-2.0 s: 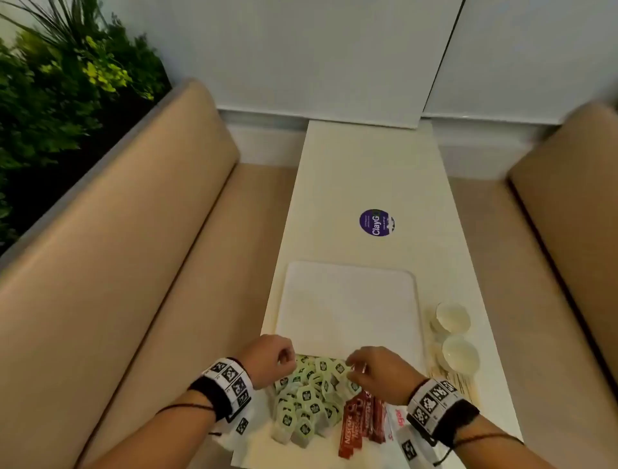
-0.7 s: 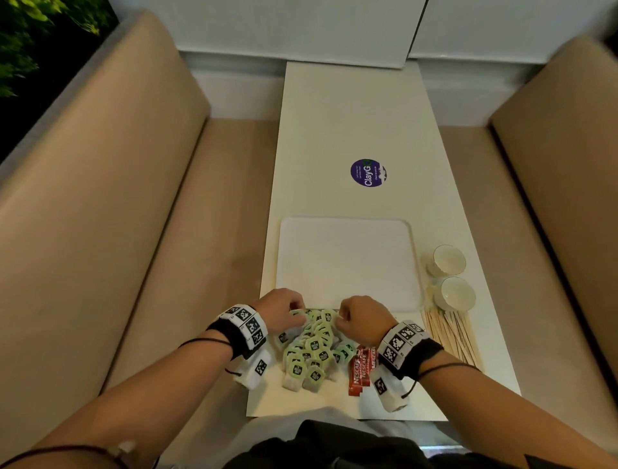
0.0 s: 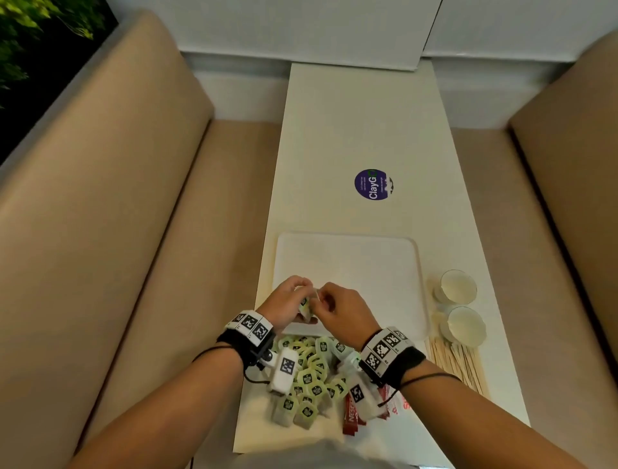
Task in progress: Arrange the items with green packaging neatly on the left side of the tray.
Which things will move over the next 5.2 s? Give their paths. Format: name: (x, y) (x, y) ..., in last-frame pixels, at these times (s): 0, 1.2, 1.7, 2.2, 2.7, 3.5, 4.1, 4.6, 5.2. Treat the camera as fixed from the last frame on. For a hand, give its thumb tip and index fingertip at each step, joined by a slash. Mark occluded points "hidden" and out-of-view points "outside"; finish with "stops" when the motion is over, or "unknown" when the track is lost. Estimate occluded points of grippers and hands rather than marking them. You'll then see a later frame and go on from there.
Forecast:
green-lidded creamer cup: hidden (302, 256) (300, 229) (290, 226) stops
green-lidded creamer cup: hidden (286, 267) (276, 251) (273, 243) (282, 239) (303, 231) stops
green-lidded creamer cup: hidden hidden hidden hidden (271, 242) (274, 237) (273, 235) (284, 234) (297, 227)
left hand: (314, 290)/(314, 292) (301, 260)/(298, 259) (284, 251)/(283, 248) (284, 243)/(278, 239) (281, 242)/(281, 238) (286, 241)/(278, 237) (285, 238)/(278, 235) (280, 239)/(281, 226) (295, 231)/(293, 225)
right hand: (313, 298)/(319, 307) (307, 268)/(308, 273) (304, 240)/(309, 249) (292, 235)/(292, 242) (294, 235)/(295, 239) (309, 235)/(309, 242) (304, 234)/(312, 242) (297, 234)/(301, 244) (300, 231)/(303, 236)

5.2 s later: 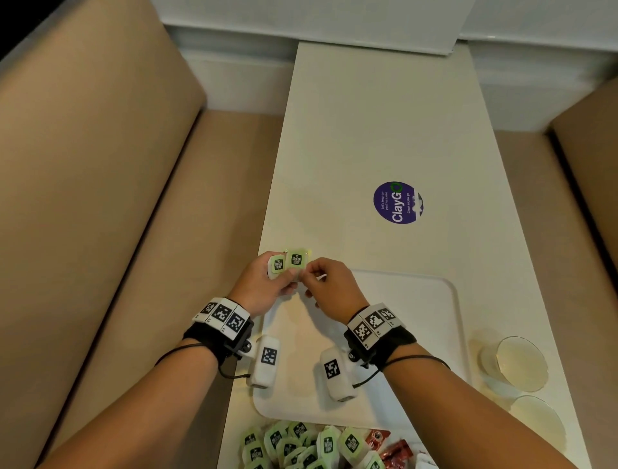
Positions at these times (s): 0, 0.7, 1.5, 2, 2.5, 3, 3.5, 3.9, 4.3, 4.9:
green-lidded creamer cup: (297, 260) (322, 267) (321, 260) stops
left hand: (294, 270)/(292, 261) (268, 270)/(283, 266) (285, 275)/(285, 269) (280, 273)/(277, 264) (272, 279)/(270, 272) (269, 282)/(266, 274) (290, 395)/(290, 390) outside/(293, 437) (297, 465)/(294, 459) (306, 450)/(304, 450)
right hand: (301, 270)/(305, 276) (330, 274)/(330, 285) (292, 284)/(292, 290) (284, 280)/(287, 296) (288, 283)/(289, 299) (290, 286)/(295, 302) (323, 431)/(312, 410) (333, 454)/(319, 426) (347, 461)/(336, 446) (350, 461)/(345, 447)

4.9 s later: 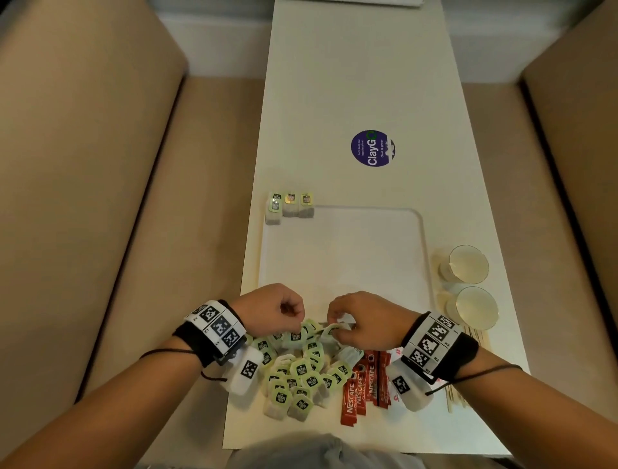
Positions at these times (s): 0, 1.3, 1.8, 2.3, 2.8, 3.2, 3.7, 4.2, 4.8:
green-lidded creamer cup: hidden (299, 276) (305, 269) (300, 255) (296, 233) (294, 209) (290, 208) stops
green-lidded creamer cup: hidden hidden (271, 268) (278, 261) (266, 245) (263, 229) (267, 224) (267, 219) (307, 203)
left hand: (299, 328)/(298, 327) (305, 300)/(305, 278) (280, 282)/(291, 267) (296, 261)/(293, 261) (282, 244)/(282, 241) (276, 233)/(278, 225) (280, 230)/(280, 222) (276, 228)/(276, 220) (282, 226)/(282, 227)
right hand: (333, 331)/(329, 325) (300, 272)/(302, 268) (316, 267)/(314, 268) (305, 261)/(309, 262) (303, 246)/(306, 255) (301, 222)/(300, 232) (296, 220)/(296, 229) (285, 217)/(291, 235) (309, 216)/(312, 225)

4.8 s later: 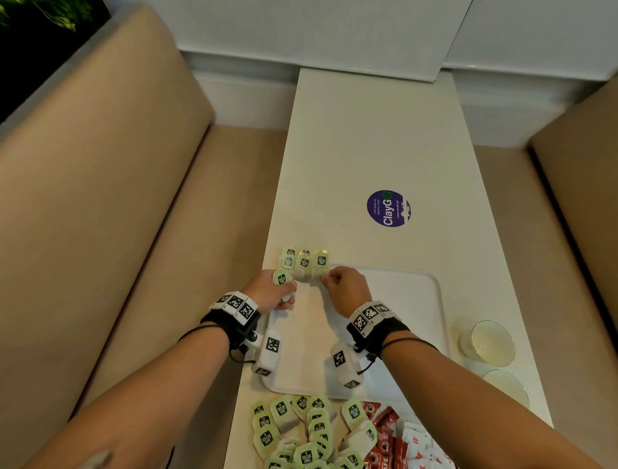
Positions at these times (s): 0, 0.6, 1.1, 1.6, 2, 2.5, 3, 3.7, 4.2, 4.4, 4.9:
green-lidded creamer cup: hidden hidden hidden hidden hidden (259, 279) (271, 282) (294, 273) (305, 273) (302, 273) (302, 268)
green-lidded creamer cup: hidden hidden hidden hidden hidden hidden hidden (274, 282) (280, 287) (282, 287) (287, 290)
left hand: (295, 285)/(295, 286) (300, 292)/(299, 290) (293, 306)/(304, 290) (294, 293)/(291, 275) (280, 284)/(278, 277) (260, 292)/(266, 278) (275, 282)/(274, 278) (288, 283)/(286, 281) (280, 299)/(289, 292) (282, 295)/(286, 292) (285, 293)/(282, 292)
right hand: (323, 276)/(325, 285) (323, 279)/(328, 290) (318, 278)/(324, 278) (302, 283)/(305, 293) (297, 287)/(298, 302) (292, 287)/(290, 300) (286, 273)/(285, 288) (299, 283)/(300, 294) (315, 286)/(312, 301) (311, 286)/(311, 301) (309, 278)/(312, 296)

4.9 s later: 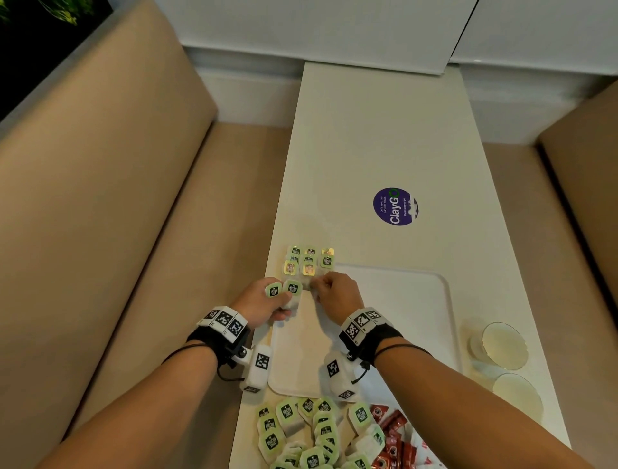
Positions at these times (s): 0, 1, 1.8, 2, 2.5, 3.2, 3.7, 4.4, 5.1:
green-lidded creamer cup: (293, 290) (325, 270) stops
green-lidded creamer cup: (274, 290) (283, 280) (287, 280) (282, 276) (285, 280) (293, 273) stops
left hand: (290, 293)/(287, 292) (296, 282)/(297, 287) (293, 286)/(299, 288) (281, 289)/(294, 287) (286, 292)/(295, 280) (286, 282)/(290, 281) (272, 296)/(268, 299) (291, 334)/(286, 336) (321, 417)/(318, 389)
right hand: (315, 278)/(317, 296) (328, 280)/(329, 291) (330, 279)/(330, 290) (329, 280)/(329, 290) (329, 277)/(340, 273) (297, 282)/(302, 295) (296, 287)/(297, 304) (300, 322)/(309, 328) (357, 414)/(353, 396)

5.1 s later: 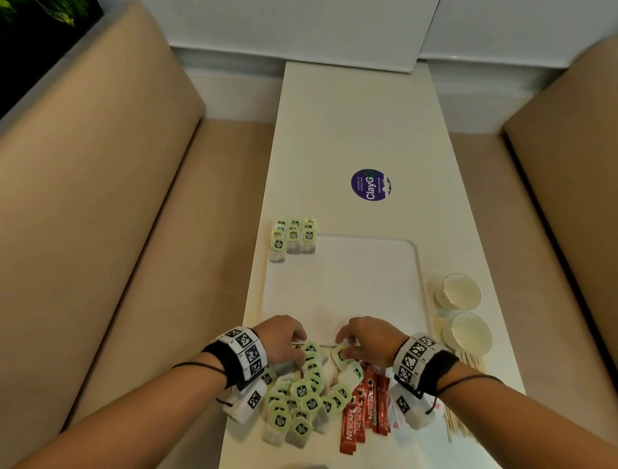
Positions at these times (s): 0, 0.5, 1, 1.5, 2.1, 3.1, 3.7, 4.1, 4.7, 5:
green-lidded creamer cup: (340, 354) (347, 366) (351, 353) (314, 316) (307, 296) (300, 270) (302, 253) (293, 249) (293, 244) (293, 244)
bunch of green-lidded creamer cups: hidden (315, 361) (308, 348) (302, 324) (305, 315) (275, 272) (265, 265) (269, 261) (272, 262) (279, 268)
left hand: (308, 355)/(305, 337) (309, 361)/(307, 356) (309, 345)/(304, 344) (313, 307)/(320, 305) (313, 325)/(320, 307) (295, 272)/(289, 273) (277, 279)/(279, 267) (273, 276)/(282, 262) (279, 260)/(283, 257) (292, 273)/(291, 260)
right hand: (339, 352)/(336, 340) (352, 366)/(347, 355) (353, 347)/(353, 347) (320, 303)/(317, 305) (312, 287)/(312, 290) (303, 282)/(310, 286) (309, 268)/(310, 272) (300, 263)/(304, 266) (293, 252)/(300, 265) (287, 260)/(285, 264)

